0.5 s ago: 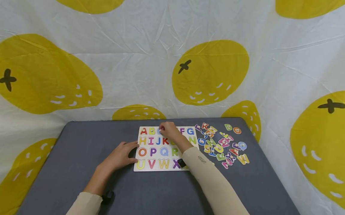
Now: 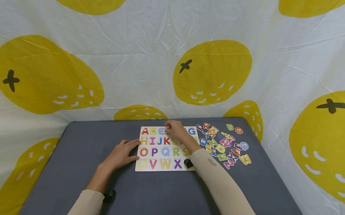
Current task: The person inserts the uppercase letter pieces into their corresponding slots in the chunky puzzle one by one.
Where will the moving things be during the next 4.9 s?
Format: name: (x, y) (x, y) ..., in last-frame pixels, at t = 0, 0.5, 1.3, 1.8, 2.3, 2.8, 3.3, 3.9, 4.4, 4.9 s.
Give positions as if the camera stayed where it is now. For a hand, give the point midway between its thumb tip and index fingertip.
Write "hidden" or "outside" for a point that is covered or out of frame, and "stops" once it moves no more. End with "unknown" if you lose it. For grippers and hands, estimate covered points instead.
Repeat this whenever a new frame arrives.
green letter D piece: (230, 127) (230, 127) (230, 127) (230, 127) (230, 128) (218, 125) (200, 127) (178, 131) (170, 131) (169, 131)
right hand: (168, 129) (194, 125) (234, 125) (235, 127) (234, 128) (224, 126) (205, 127) (181, 131) (173, 131) (172, 131)

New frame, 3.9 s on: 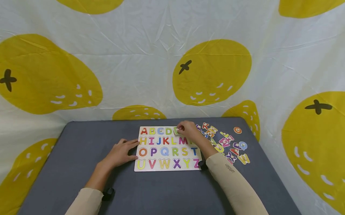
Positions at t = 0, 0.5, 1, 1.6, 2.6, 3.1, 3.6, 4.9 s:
green letter D piece: (177, 131) (169, 131) stops
orange letter E piece: (210, 133) (210, 133) (210, 133) (210, 133) (210, 133) (210, 133) (210, 132) (190, 132)
right hand: (180, 131) (172, 131) (171, 131) (172, 130) (208, 129) (214, 134) (214, 134) (194, 132)

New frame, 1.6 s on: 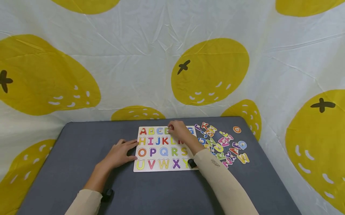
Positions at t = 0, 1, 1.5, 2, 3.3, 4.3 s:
orange letter E piece: (209, 133) (209, 133) (209, 133) (209, 132) (189, 132) (176, 131)
right hand: (171, 130) (207, 129) (214, 134) (213, 134) (193, 132) (182, 132)

